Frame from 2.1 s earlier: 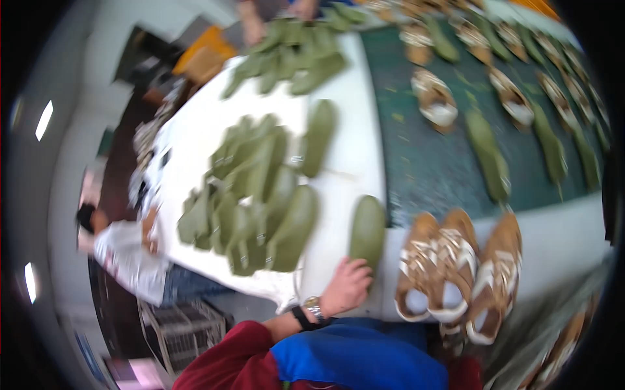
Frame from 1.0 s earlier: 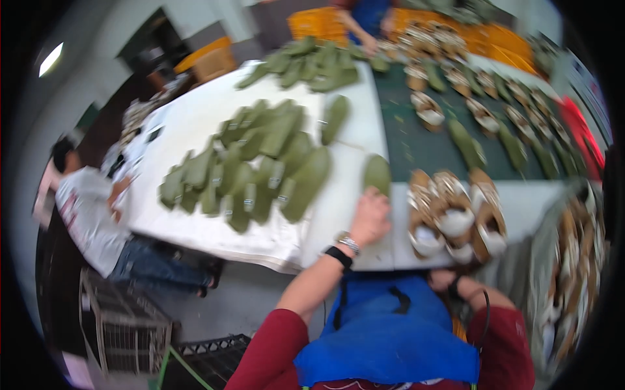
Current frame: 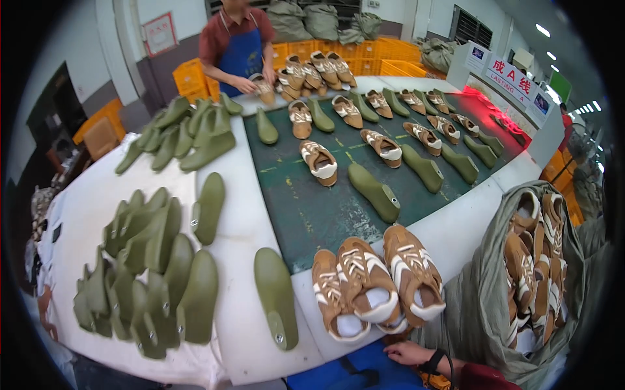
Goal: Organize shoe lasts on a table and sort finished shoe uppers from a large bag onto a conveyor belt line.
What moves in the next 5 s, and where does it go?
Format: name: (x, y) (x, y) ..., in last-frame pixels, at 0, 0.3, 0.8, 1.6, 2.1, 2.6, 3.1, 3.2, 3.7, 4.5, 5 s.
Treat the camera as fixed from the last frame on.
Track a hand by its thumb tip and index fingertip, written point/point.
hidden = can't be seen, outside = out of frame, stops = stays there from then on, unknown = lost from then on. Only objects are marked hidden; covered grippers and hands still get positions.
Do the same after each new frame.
green shoe last: (276, 297) (276, 297) (276, 297) (267, 284) (277, 215) (304, 204) (296, 213) stops
brown and white shoe upper: (367, 280) (367, 280) (367, 280) (367, 280) (367, 280) (367, 280) (367, 280) (367, 280) (346, 261) (331, 279) (285, 173)
left hand: (284, 356)/(283, 355) (300, 338)/(301, 337) (275, 366)/(276, 364) (263, 371)/(260, 361) (243, 355)/(242, 352) (243, 357)/(242, 354) (242, 355)/(240, 352) (242, 354)/(240, 351) (258, 351)/(256, 344) (238, 300)/(244, 293) (261, 358)/(252, 349)
right hand: (388, 357)/(384, 351) (407, 353)/(403, 347) (387, 355)/(386, 349) (262, 335)/(263, 320) (286, 206)/(288, 210) (315, 220)/(311, 218) (321, 242)/(320, 236) (342, 294)/(348, 288) (393, 255)/(382, 261) (388, 234)/(366, 246) (287, 186)/(289, 178)

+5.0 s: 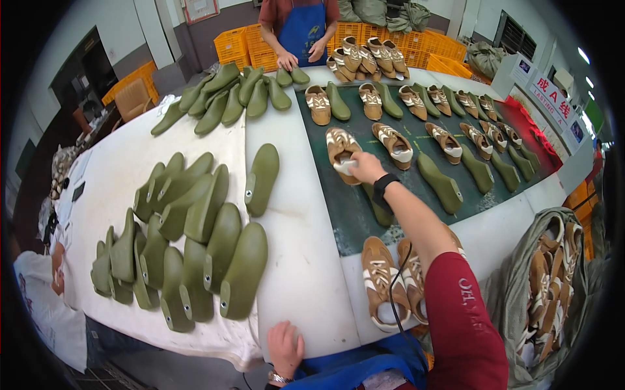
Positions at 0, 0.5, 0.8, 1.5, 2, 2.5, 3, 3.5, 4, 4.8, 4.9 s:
green shoe last: (244, 270) (244, 270) (247, 263) (298, 252) (306, 244) (302, 243) (308, 239) (310, 238) (312, 235) (316, 235) (311, 233)
green shoe last: (222, 246) (222, 246) (222, 246) (259, 265) (281, 269) stops
green shoe last: (262, 179) (262, 179) (262, 179) (262, 179) (258, 182) (290, 181) stops
green shoe last: (207, 203) (207, 203) (207, 203) (207, 203) (207, 203) (197, 214) (219, 192) (247, 190) (270, 178) stops
green shoe last: (183, 208) (183, 208) (183, 208) (183, 208) (183, 208) (183, 208) (183, 208) (183, 208) (192, 201) (250, 177) (245, 179)
left hand: (301, 338)/(294, 328) (295, 336)/(293, 328) (243, 326)/(238, 317) (266, 281)/(244, 257) (258, 191)/(242, 171) (232, 193)/(214, 179) (215, 220)/(200, 194) (246, 195)/(228, 188) (184, 223)/(164, 201) (251, 210)/(236, 193) (255, 230)/(246, 207)
right hand: (349, 169)/(352, 161) (300, 199)/(293, 190) (226, 295)/(221, 283) (283, 271)/(285, 259) (296, 270)/(296, 264) (297, 269)/(296, 264) (294, 269)/(294, 264) (296, 268)/(295, 262) (298, 267)/(297, 261) (301, 263)/(299, 259) (294, 264)/(293, 259)

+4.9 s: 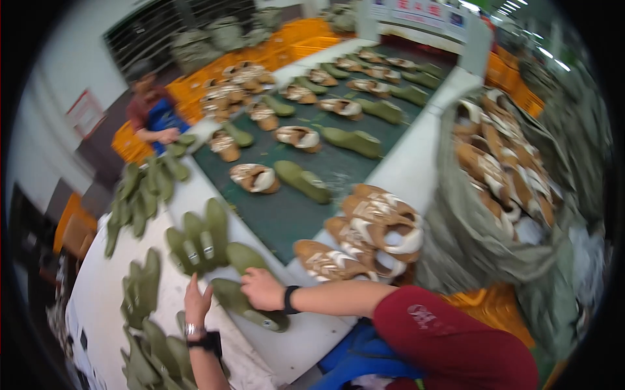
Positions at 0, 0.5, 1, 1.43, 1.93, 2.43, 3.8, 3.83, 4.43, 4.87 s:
green shoe last: (249, 265) (260, 275) (257, 277) (257, 277) (257, 277) (257, 277) (257, 277) (257, 277) (253, 278) (269, 229)
brown and white shoe upper: hidden (516, 190) (516, 190) (525, 176) (505, 153) (308, 266) (197, 196) (186, 195) (174, 124) (174, 124)
left hand: (210, 289)/(194, 275) (251, 300)/(239, 288) (262, 292)/(241, 287) (260, 292)/(241, 286) (267, 297)/(246, 284) (259, 305)/(239, 290) (292, 355)/(271, 350) stops
right hand: (252, 297)/(249, 294) (245, 296)/(233, 289) (482, 216)/(482, 199) (524, 192)/(528, 164) (574, 168)/(557, 143) (371, 217)/(354, 226) (199, 200)/(190, 181) (195, 200)/(184, 181) (283, 309)/(265, 294) (282, 245)/(279, 244)

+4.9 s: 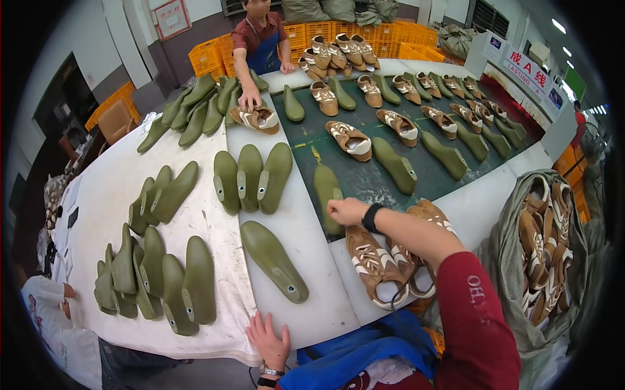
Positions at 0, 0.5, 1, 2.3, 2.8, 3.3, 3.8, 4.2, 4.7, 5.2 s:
green shoe last: (329, 198) (342, 182) (357, 186) stops
brown and white shoe upper: hidden hidden (562, 269) (382, 262) (388, 261) (386, 260) (388, 259) (388, 241) (393, 213) (327, 170)
left hand: (286, 330)/(269, 317) (280, 328)/(265, 314) (334, 309)/(335, 301) (257, 302)/(245, 289) (275, 319)/(263, 306) (276, 319)/(264, 306) (290, 320)/(280, 303) (309, 322)/(296, 305) stops
right hand: (337, 219)/(333, 217) (361, 216)/(353, 207) (560, 259)/(560, 254) (397, 299)/(389, 283) (321, 318)/(310, 305) (405, 285)/(404, 270) (402, 299)/(403, 284) (408, 285)/(411, 273) (430, 251)/(424, 242) (332, 177)/(335, 164)

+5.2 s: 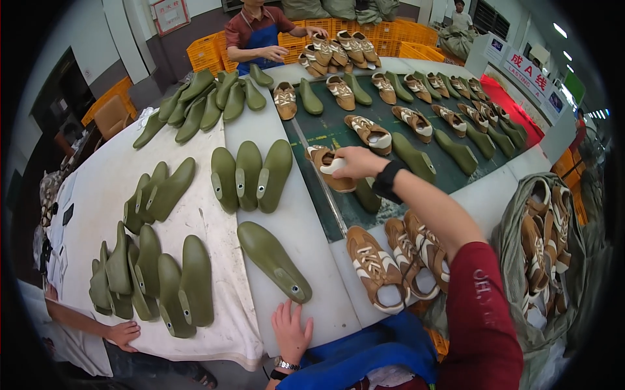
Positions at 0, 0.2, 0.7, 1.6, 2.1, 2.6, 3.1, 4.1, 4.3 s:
green shoe last: (273, 261) (273, 261) (271, 265) (305, 242) (305, 243) (303, 243) (307, 243) stops
brown and white shoe upper: (330, 168) (313, 156) (325, 145) stops
green shoe last: (196, 280) (196, 280) (196, 280) (196, 280) (193, 280) (273, 258) (281, 252) stops
green shoe last: (174, 295) (174, 295) (174, 295) (174, 295) (170, 291) (239, 274) (254, 271) stops
green shoe last: (147, 259) (147, 259) (147, 259) (147, 259) (147, 259) (147, 259) (149, 263) (220, 267) (220, 267)
green shoe last: (142, 291) (142, 291) (142, 291) (142, 291) (142, 291) (142, 291) (142, 291) (142, 273) (173, 275)
left hand: (310, 320)/(298, 306) (309, 324)/(297, 309) (304, 321)/(295, 308) (270, 259)/(258, 241) (187, 294)/(173, 290) (248, 279)/(239, 257) (147, 273)/(135, 258) (161, 299)/(139, 293) (192, 304)/(167, 289)
right hand: (334, 176)/(337, 162) (318, 172)/(317, 159) (262, 271)/(256, 255) (298, 251)/(296, 236) (298, 251)/(296, 236) (292, 252)/(289, 240) (302, 251)/(301, 243) (307, 248)/(305, 239) (306, 247)/(304, 238)

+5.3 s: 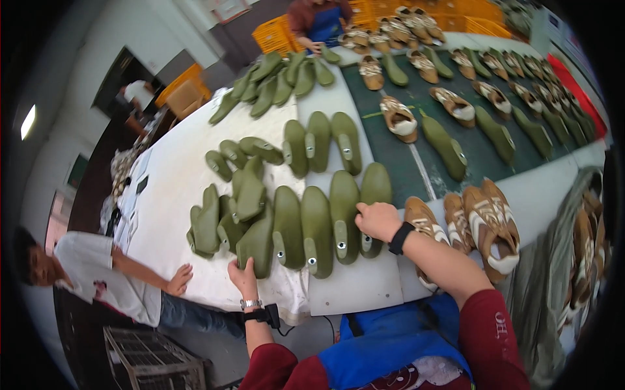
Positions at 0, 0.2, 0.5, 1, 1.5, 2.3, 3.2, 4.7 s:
green shoe last: (375, 205) (374, 206) (375, 203) (407, 214) (393, 210) (379, 208) (370, 212) (385, 163)
green shoe last: (256, 244) (263, 249) (265, 250) stops
left hand: (250, 259)/(239, 261) (262, 269)/(249, 271) (263, 267)/(243, 256) (377, 257)/(378, 234) (366, 237)/(358, 210) (374, 232)/(364, 210) (373, 233)/(362, 211) (363, 219)/(356, 206)
right hand: (361, 216)/(365, 215) (359, 218)/(363, 216) (355, 221)/(357, 217) (420, 269)/(419, 248) (482, 263)/(489, 257) (487, 263)/(495, 247) (447, 279)/(449, 264) (392, 167)/(390, 160)

